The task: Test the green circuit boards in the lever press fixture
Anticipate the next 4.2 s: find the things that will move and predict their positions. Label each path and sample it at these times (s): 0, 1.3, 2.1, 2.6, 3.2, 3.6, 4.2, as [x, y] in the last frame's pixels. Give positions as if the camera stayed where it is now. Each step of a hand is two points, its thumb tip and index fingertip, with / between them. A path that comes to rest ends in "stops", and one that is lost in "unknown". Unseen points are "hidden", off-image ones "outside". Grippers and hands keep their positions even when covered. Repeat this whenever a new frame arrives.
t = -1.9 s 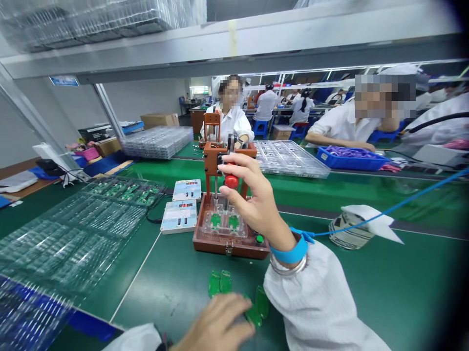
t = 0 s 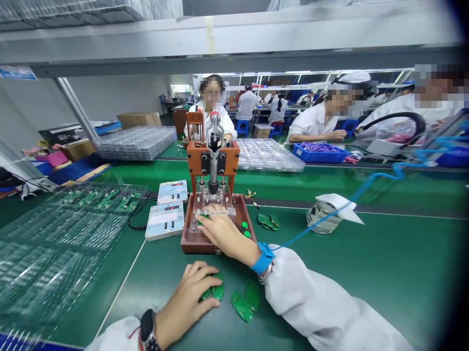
red press lever handle: [215, 116] [215, 116] [215, 91] [215, 174] stops
green circuit board: [202, 218] [269, 216] hidden hidden hidden hidden hidden
green circuit board: [218, 287] [222, 222] stops
left hand: [222, 303]/[224, 288] [223, 225]/[226, 217] [178, 220]/[181, 209] [176, 205]/[178, 196] [175, 205]/[175, 195] [175, 206]/[175, 197] [172, 204]/[173, 198]
right hand: [200, 226]/[195, 217] [272, 219]/[266, 212] [217, 92]/[198, 77] [252, 197]/[245, 180] [255, 229]/[253, 212] [255, 227]/[254, 216] [255, 226]/[254, 217]

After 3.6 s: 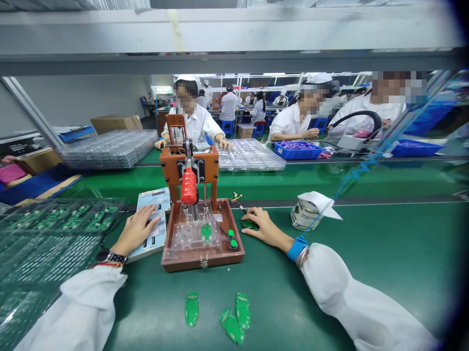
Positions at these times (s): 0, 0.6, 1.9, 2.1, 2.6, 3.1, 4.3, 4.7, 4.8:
pile of green circuit boards: [250, 223] [249, 224] [265, 205] [262, 186] [264, 184] [330, 208] stops
left hand: [156, 218]/[156, 207] [153, 216]/[154, 209] [154, 217]/[154, 209] [154, 217]/[154, 210] [153, 217]/[154, 212] [148, 214]/[151, 209] [136, 223]/[142, 220] stops
right hand: [242, 231]/[240, 219] [242, 230]/[240, 221] [257, 203]/[261, 200] [254, 186]/[261, 185] [249, 186]/[260, 186] [255, 189]/[255, 185] [172, 202]/[167, 180] [169, 204]/[169, 189] [169, 206]/[172, 192]

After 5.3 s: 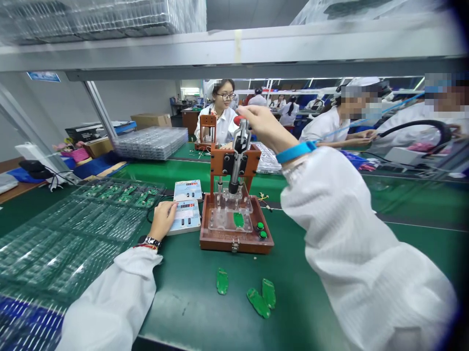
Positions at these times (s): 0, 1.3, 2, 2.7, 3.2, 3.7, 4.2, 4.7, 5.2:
red press lever handle: [239, 120] [240, 119] [240, 119] [240, 119] [240, 119] [240, 119] [240, 119] [253, 138] [244, 183]
green circuit board: [222, 281] [223, 282] [222, 218] stops
green circuit board: [239, 220] [280, 232] stops
green circuit board: [258, 303] [258, 303] [249, 294] [241, 220] [240, 219] stops
left hand: [176, 205]/[179, 206] [230, 298]/[232, 276] [224, 224]/[228, 218] [225, 224]/[221, 207] [224, 224]/[222, 207] [224, 224]/[222, 207] [224, 230]/[221, 207] [198, 206]/[204, 200] [196, 226]/[200, 192]
right hand: [239, 101]/[241, 108] [280, 240]/[274, 231] [254, 311]/[245, 303] [235, 225]/[238, 213] [240, 225]/[234, 217] [238, 225]/[237, 223] [270, 146]/[264, 144] [241, 144]/[234, 131] [238, 187]/[229, 182]

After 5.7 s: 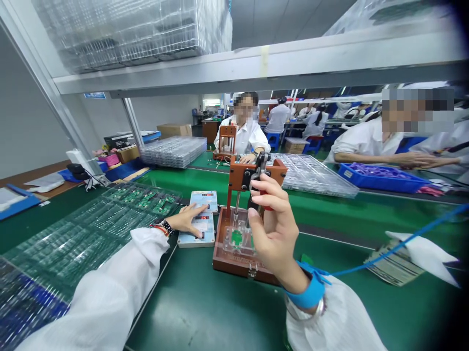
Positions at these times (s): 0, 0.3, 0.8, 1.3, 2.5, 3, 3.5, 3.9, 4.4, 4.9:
bunch of green circuit boards: hidden hidden hidden [169, 199] [167, 204] [164, 207] [166, 206] [166, 206] [166, 205] [182, 226]
left hand: [203, 239]/[208, 205] [199, 239]/[209, 203] [185, 206]/[185, 195] [175, 200]/[173, 198] [171, 202]/[171, 196] [169, 209]/[167, 206] [172, 203]/[169, 203] [171, 204]/[168, 205] [167, 212]/[169, 202] unknown

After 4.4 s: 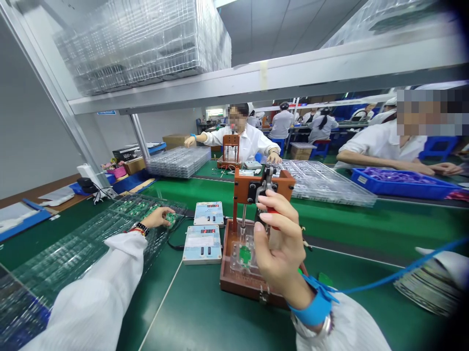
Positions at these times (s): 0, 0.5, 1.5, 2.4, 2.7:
red press lever handle: [272, 214] [272, 212] hidden [265, 143] [265, 143]
bunch of green circuit boards: [171, 217] [187, 240] outside outside outside

